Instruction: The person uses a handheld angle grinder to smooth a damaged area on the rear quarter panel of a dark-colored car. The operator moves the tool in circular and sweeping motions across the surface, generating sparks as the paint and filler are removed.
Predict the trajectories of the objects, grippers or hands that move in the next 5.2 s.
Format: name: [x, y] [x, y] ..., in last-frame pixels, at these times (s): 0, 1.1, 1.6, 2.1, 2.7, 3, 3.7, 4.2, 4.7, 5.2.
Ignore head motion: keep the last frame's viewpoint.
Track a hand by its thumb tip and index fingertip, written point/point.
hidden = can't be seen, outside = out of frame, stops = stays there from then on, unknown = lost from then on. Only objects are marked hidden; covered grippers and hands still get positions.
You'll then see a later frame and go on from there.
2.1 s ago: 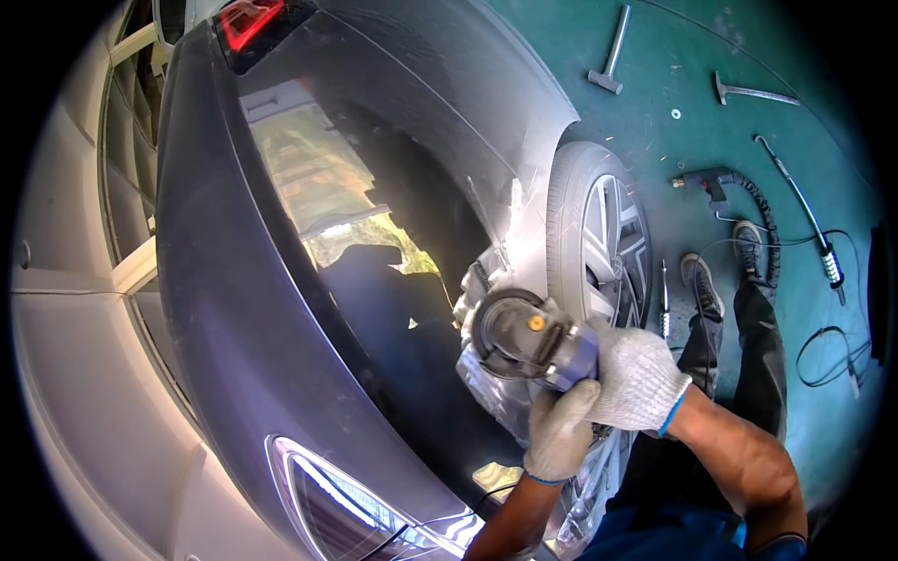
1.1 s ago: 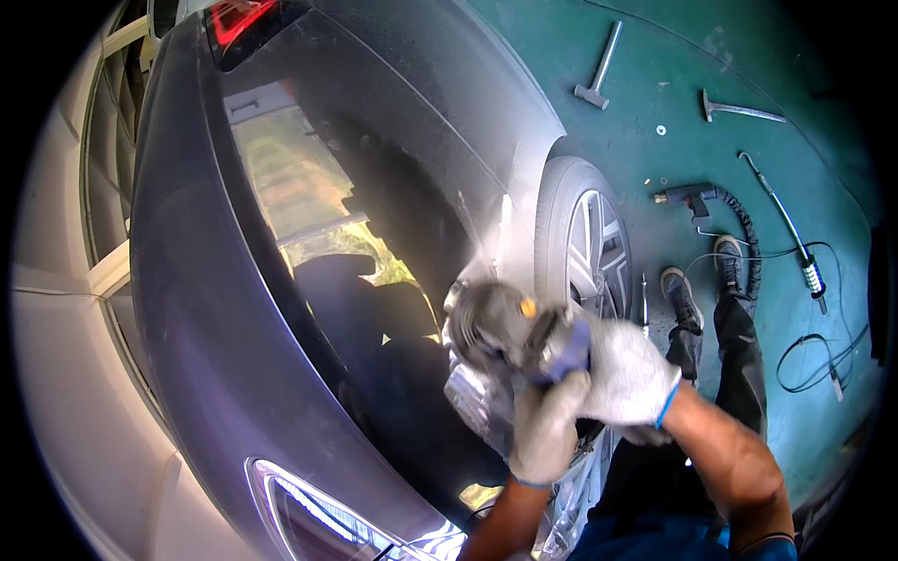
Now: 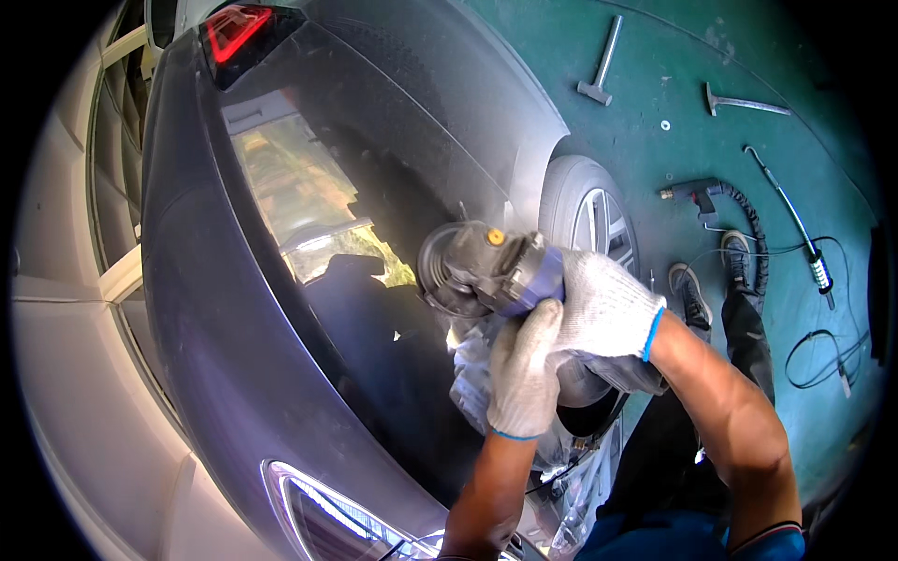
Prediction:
blue and gray angle grinder: [508, 272] [543, 335] [516, 281] [540, 354] [529, 308] [539, 319] [530, 279] [523, 283] [518, 287] [504, 284]
left hand: [565, 358]/[559, 325] [581, 344]/[575, 315] [562, 326]/[573, 306] [578, 374]/[569, 331] [569, 351]/[579, 325] [581, 358]/[585, 325] [576, 299]/[582, 275] [574, 310]/[562, 276] [570, 301]/[569, 270] [562, 305]/[550, 269]
right hand: [545, 359]/[550, 319] [572, 369]/[575, 323] [557, 348]/[579, 315] [581, 388]/[587, 339] [568, 371]/[587, 332] [579, 374]/[593, 316] [565, 330]/[585, 295] [561, 348]/[565, 289] [562, 336]/[568, 281] [557, 344]/[551, 279]

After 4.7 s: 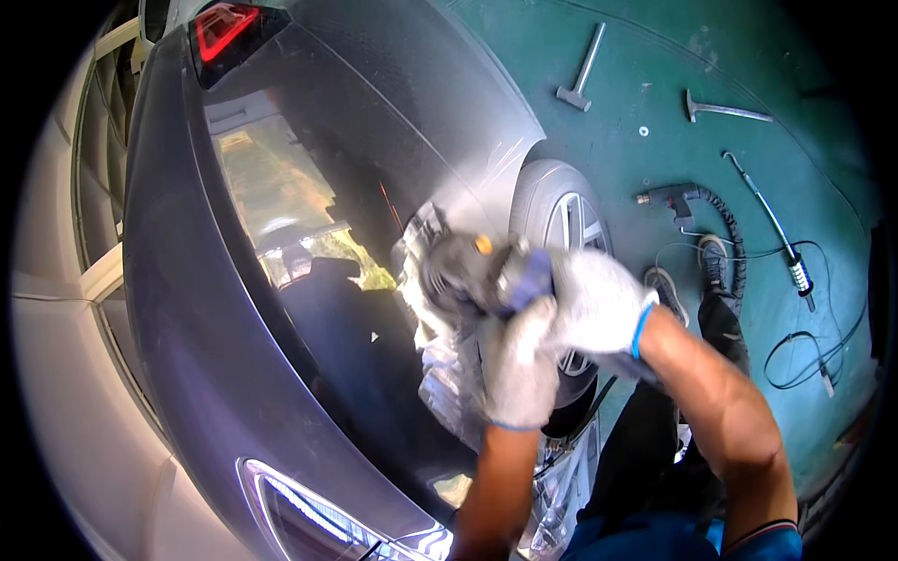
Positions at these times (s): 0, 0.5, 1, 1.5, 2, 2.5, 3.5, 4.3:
blue and gray angle grinder: [498, 278] [484, 273] [521, 326] [520, 288] [549, 302] [534, 334] [556, 316] [546, 325]
left hand: [549, 292]/[550, 262] [540, 295]/[531, 261] [563, 340]/[549, 301] [572, 327]/[558, 284] [586, 335]/[576, 295] [576, 375]/[566, 330] [592, 351]/[580, 313] [587, 372]/[571, 321]
right hand: [541, 328]/[548, 274] [535, 335]/[531, 272] [563, 363]/[562, 312] [565, 336]/[588, 301] [577, 346]/[594, 301] [570, 382]/[580, 328] [578, 358]/[591, 310] [574, 363]/[587, 312]

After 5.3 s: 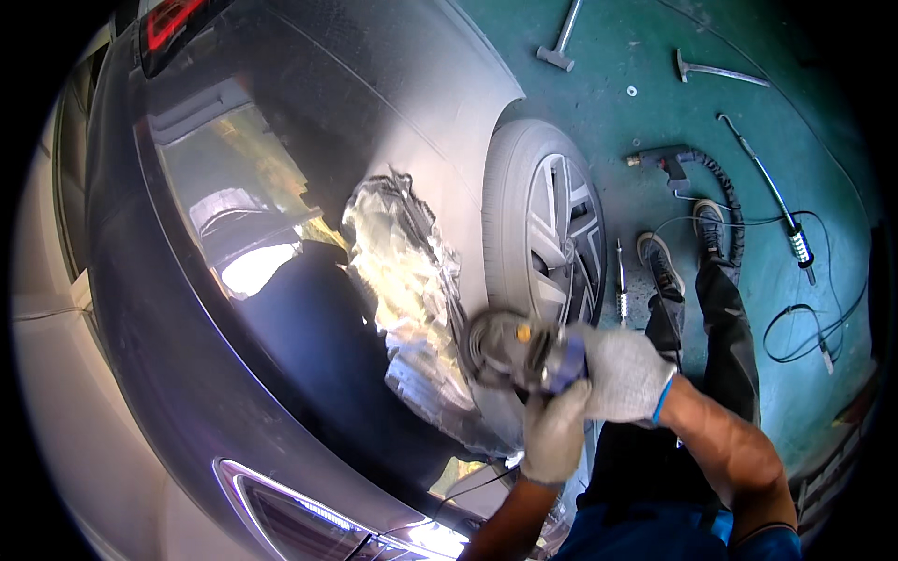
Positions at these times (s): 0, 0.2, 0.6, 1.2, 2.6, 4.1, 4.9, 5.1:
blue and gray angle grinder: [536, 356] [529, 338] [521, 339] [531, 359] [538, 390] stops
left hand: [582, 383]/[570, 349] [571, 373]/[569, 342] [569, 371]/[563, 341] [573, 385]/[569, 349] [576, 417]/[573, 384] [570, 421]/[565, 381] [575, 426]/[570, 388] [572, 426]/[565, 383]
right hand: [573, 394]/[580, 342] [563, 385]/[573, 334] [554, 387]/[556, 333] [557, 402]/[567, 347] [567, 429]/[579, 379] stops

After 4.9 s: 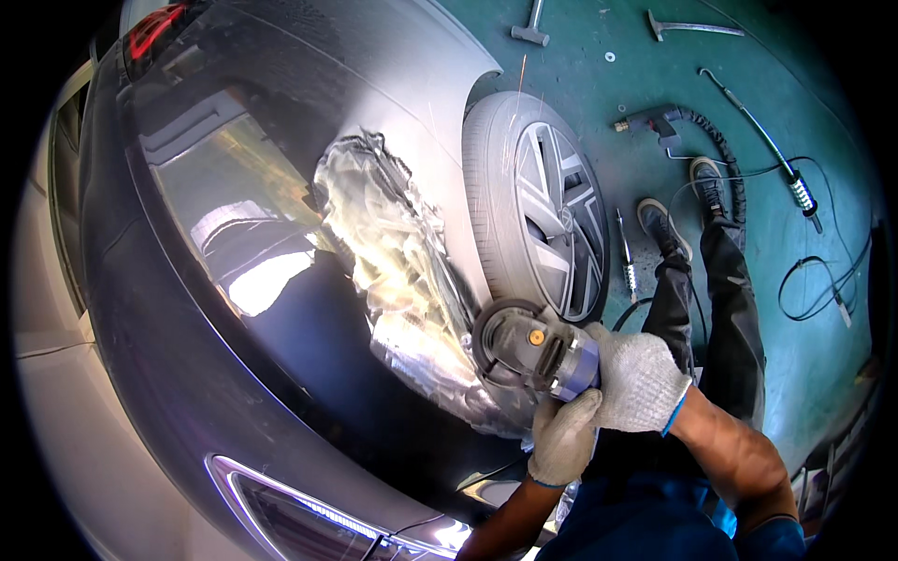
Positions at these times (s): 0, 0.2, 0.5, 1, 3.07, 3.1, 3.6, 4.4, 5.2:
blue and gray angle grinder: [549, 355] [544, 354] [546, 351] [544, 343] [555, 350] [553, 349] [553, 342] [554, 334] [542, 311]
left hand: [592, 395]/[582, 356] [589, 396]/[576, 350] [591, 393]/[581, 349] [591, 384]/[579, 338] [596, 383]/[589, 340] [593, 383]/[586, 341] [595, 362]/[580, 327] [590, 359]/[595, 339] [587, 350]/[582, 321]
right hand: [585, 403]/[593, 343] [581, 401]/[589, 335] [585, 397]/[594, 333] [581, 387]/[589, 326] [591, 387]/[599, 333] [590, 387]/[598, 333] [584, 384]/[590, 326] [584, 386]/[588, 325] [573, 368]/[579, 316]

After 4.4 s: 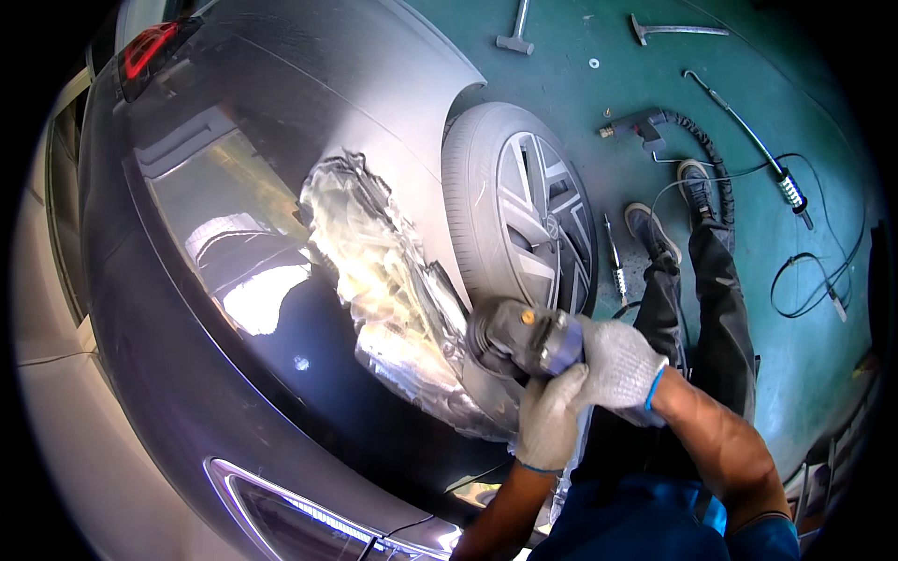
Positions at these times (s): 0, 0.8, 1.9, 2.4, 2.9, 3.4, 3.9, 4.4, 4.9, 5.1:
blue and gray angle grinder: [537, 339] [525, 317] [520, 320] [517, 317] [504, 278] [501, 278] [497, 285] [499, 287] [505, 266] [512, 275]
left hand: [572, 363]/[578, 343] [568, 354]/[565, 326] [561, 359]/[554, 321] [560, 354]/[551, 308] [552, 325]/[541, 285] [547, 324]/[537, 276] [548, 335]/[532, 278] [548, 332]/[527, 279] [553, 308]/[536, 259] [555, 313]/[540, 268]
right hand: [567, 389]/[571, 330] [556, 372]/[562, 321] [557, 369]/[568, 317] [556, 361]/[566, 306] [543, 344]/[550, 281] [548, 330]/[553, 263] [539, 326]/[545, 264] [544, 329]/[548, 265] [552, 316]/[564, 259] [554, 322]/[567, 269]

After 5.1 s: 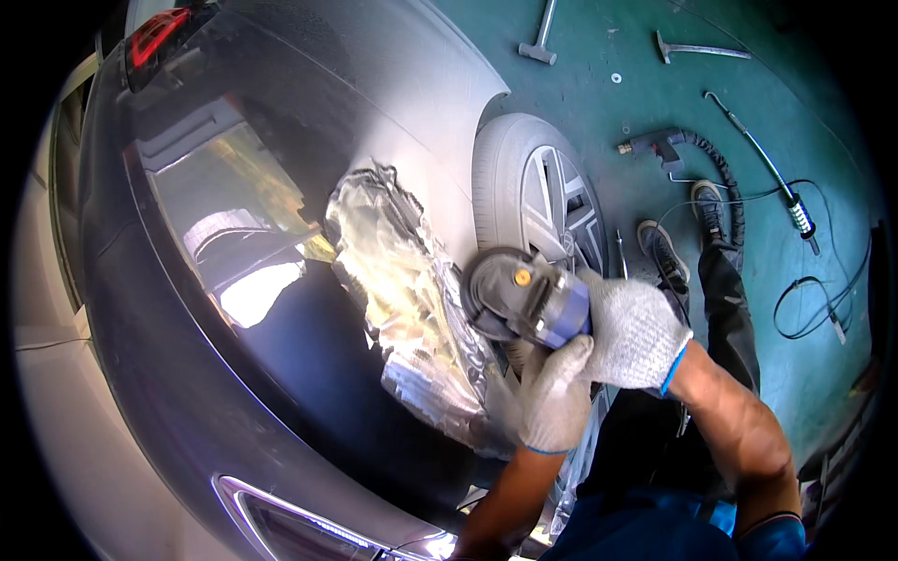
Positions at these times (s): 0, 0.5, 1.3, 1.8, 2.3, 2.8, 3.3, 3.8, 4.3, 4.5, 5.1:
blue and gray angle grinder: [536, 302] [531, 298] [534, 270] [536, 305] [540, 304] [544, 326] [550, 321] [548, 283] [531, 259] [538, 278] [533, 275]
left hand: [579, 342]/[563, 294] [569, 332]/[570, 304] [576, 313]/[572, 295] [568, 317]/[577, 301] [582, 338]/[588, 322] [579, 354]/[595, 341] [583, 334]/[584, 323] [578, 309]/[577, 285] [565, 292]/[566, 269] [573, 307]/[569, 289] [564, 303]/[565, 283]
right hand: [576, 350]/[591, 297] [565, 352]/[580, 299] [563, 349]/[568, 296] [566, 359]/[570, 316] [572, 367]/[572, 319] [575, 380]/[580, 339] [569, 366]/[575, 333] [564, 345]/[579, 297] [559, 327]/[570, 277] [557, 334]/[568, 286] [558, 336]/[562, 271]

